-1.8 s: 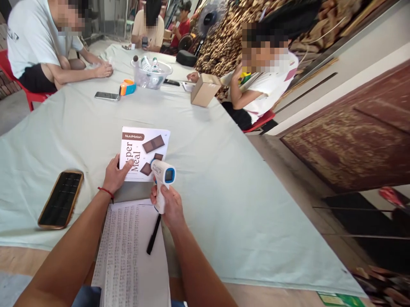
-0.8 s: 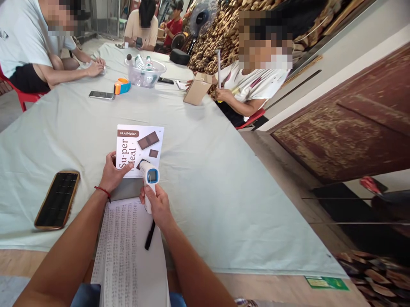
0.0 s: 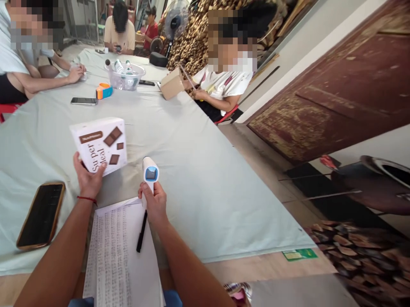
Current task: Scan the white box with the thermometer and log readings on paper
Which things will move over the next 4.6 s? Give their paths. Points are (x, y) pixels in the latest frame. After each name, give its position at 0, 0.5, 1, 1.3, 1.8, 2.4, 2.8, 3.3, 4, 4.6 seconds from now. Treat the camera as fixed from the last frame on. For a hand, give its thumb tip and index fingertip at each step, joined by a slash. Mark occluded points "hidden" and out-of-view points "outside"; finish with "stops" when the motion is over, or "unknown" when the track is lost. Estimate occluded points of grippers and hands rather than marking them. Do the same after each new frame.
white Super Meal box: (101, 147) (82, 144) (99, 141) (97, 142) (90, 143) stops
white and blue infrared thermometer: (150, 175) (156, 172) (161, 178) (165, 186) stops
black pen: (142, 231) (142, 231) (142, 231) (142, 231) (147, 204) (182, 198) (170, 190) (155, 187) stops
stack of handwritten paper sheets: (123, 256) (123, 256) (123, 256) (123, 256) (123, 256) (124, 236) (130, 227) (125, 226) stops
left hand: (106, 164)/(78, 151) (97, 160)/(62, 148) (119, 172)/(102, 160) (110, 169)/(86, 158) (95, 177)/(89, 165) (117, 186)/(120, 186) (126, 188)/(128, 188) (129, 190)/(130, 188) stops
right hand: (143, 183)/(143, 188) (150, 180)/(154, 176) (153, 187)/(158, 185) (145, 205)/(150, 202) (150, 191)/(143, 182) (151, 186)/(151, 186) (146, 183)/(144, 183) (140, 187)/(140, 188) stops

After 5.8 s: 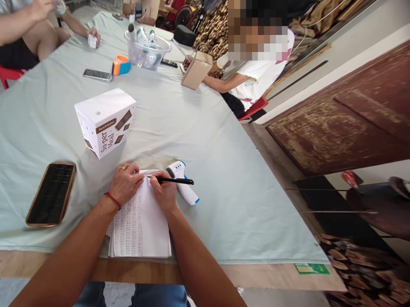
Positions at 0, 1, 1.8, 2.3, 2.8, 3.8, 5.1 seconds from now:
white Super Meal box: (106, 122) (106, 122) (106, 122) (104, 119) (91, 118) (134, 134) (134, 134)
white and blue infrared thermometer: (182, 180) (182, 180) (182, 180) (182, 180) (182, 180) (162, 169) (165, 167)
black pen: (172, 180) (175, 180) (175, 180) (193, 225) (246, 255) stops
left hand: (142, 178)/(143, 179) (142, 178)/(143, 179) (142, 178)/(143, 179) (110, 148)/(79, 132) (102, 143)/(84, 132) (126, 152)/(121, 143) (129, 153)/(119, 141)
right hand: (153, 177)/(153, 180) (155, 177)/(155, 179) (156, 176)/(156, 179) (161, 186)/(152, 181) (164, 182)/(147, 174) (159, 171)/(151, 182) (159, 172)/(152, 179)

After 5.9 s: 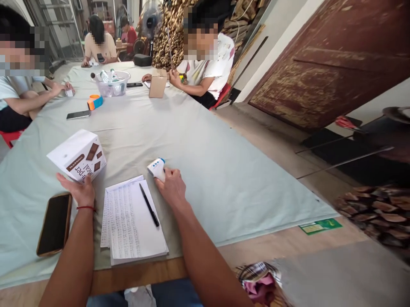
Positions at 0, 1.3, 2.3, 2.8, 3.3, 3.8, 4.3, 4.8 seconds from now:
white and blue infrared thermometer: (158, 170) (165, 177) stops
black pen: (149, 205) (155, 183) (153, 185) (153, 185) (154, 186) (154, 185) (158, 196) (153, 183)
right hand: (157, 177)/(162, 168) (138, 188)/(138, 188) (138, 190)/(138, 191) (139, 189)/(138, 191) (139, 189)/(140, 190) (140, 189)/(140, 190) (145, 186)/(141, 184) (140, 185)/(140, 187)

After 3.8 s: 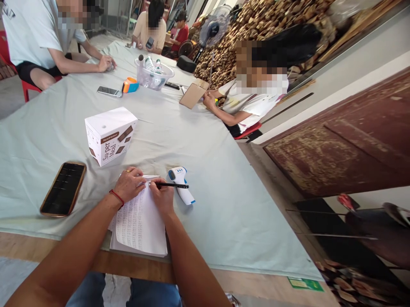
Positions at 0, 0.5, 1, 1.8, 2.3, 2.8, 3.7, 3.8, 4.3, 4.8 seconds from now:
white Super Meal box: (111, 136) (111, 136) (111, 136) (111, 136) (111, 136) (108, 126) (140, 143) stops
white and blue infrared thermometer: (181, 182) (181, 182) (181, 182) (181, 182) (181, 182) (181, 182) (185, 164) (179, 170) (155, 175) (158, 174)
black pen: (169, 184) (172, 196) (171, 182) (170, 183) (163, 188) (158, 189) (167, 177) stops
left hand: (143, 184)/(145, 184) (123, 158)/(119, 153) (141, 181)/(141, 180) (141, 184)/(142, 183) (128, 156)/(121, 152) (113, 149)/(88, 130) (131, 157)/(124, 147) (132, 157)/(125, 148) (132, 155)/(126, 150) (134, 156)/(127, 151)
right hand: (153, 183)/(151, 184) (161, 182)/(157, 179) (156, 179)/(154, 181) (155, 180)/(154, 182) (160, 178)/(154, 169) (160, 181)/(152, 170) (175, 170)/(171, 168) (170, 175)/(163, 177) (149, 178)/(145, 186) (151, 179)/(146, 187)

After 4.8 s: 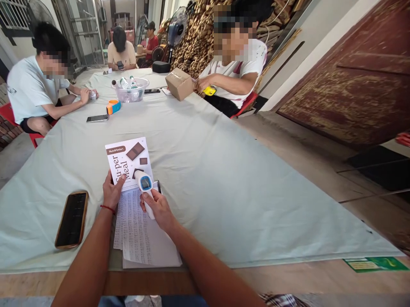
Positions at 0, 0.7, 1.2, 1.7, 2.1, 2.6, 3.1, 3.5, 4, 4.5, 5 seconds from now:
white Super Meal box: (128, 163) (128, 163) (127, 163) (88, 158) (90, 163) stops
white and blue infrared thermometer: (145, 188) (145, 188) (146, 188) (166, 175) (168, 173) (180, 176) (183, 186) stops
black pen: (159, 187) (159, 187) (159, 187) (159, 187) (159, 187) (159, 187) (164, 205) (164, 188) (154, 195) stops
left hand: (126, 175)/(121, 171) (129, 177)/(121, 170) (126, 176)/(119, 170) (103, 171)/(79, 169) (123, 178)/(108, 169) (135, 188)/(136, 185) (133, 187)/(135, 186) (131, 186)/(134, 187) (140, 193)/(141, 193) (143, 195)/(142, 192) (143, 195)/(142, 192)
right hand: (143, 193)/(144, 201) (143, 192)/(143, 201) (143, 193)/(144, 199) (160, 181)/(160, 184) (162, 179)/(161, 179) (178, 183)/(187, 178) (163, 192)/(159, 184) (173, 182)/(171, 173) (152, 187)/(149, 186) (149, 190)/(150, 191) (148, 191)/(148, 194)

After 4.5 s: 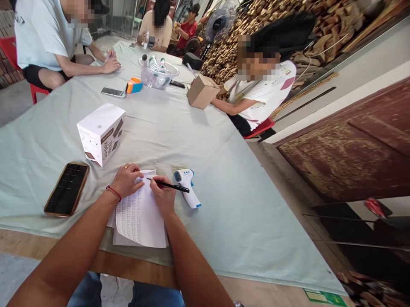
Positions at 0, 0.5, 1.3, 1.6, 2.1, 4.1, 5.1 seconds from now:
white Super Meal box: (102, 134) (102, 134) (102, 134) (102, 134) (102, 134) hidden (140, 150)
white and blue infrared thermometer: (187, 186) (187, 186) (187, 186) (187, 186) (187, 186) (187, 186) (169, 170)
black pen: (169, 184) (167, 184) (167, 184) (167, 184) (168, 184) (157, 187) (162, 200)
right hand: (153, 180)/(152, 181) (151, 180)/(150, 183) (152, 181)/(151, 183) (152, 181)/(151, 183) (153, 181)/(152, 183) (163, 180)/(155, 170) (163, 178)/(161, 167)

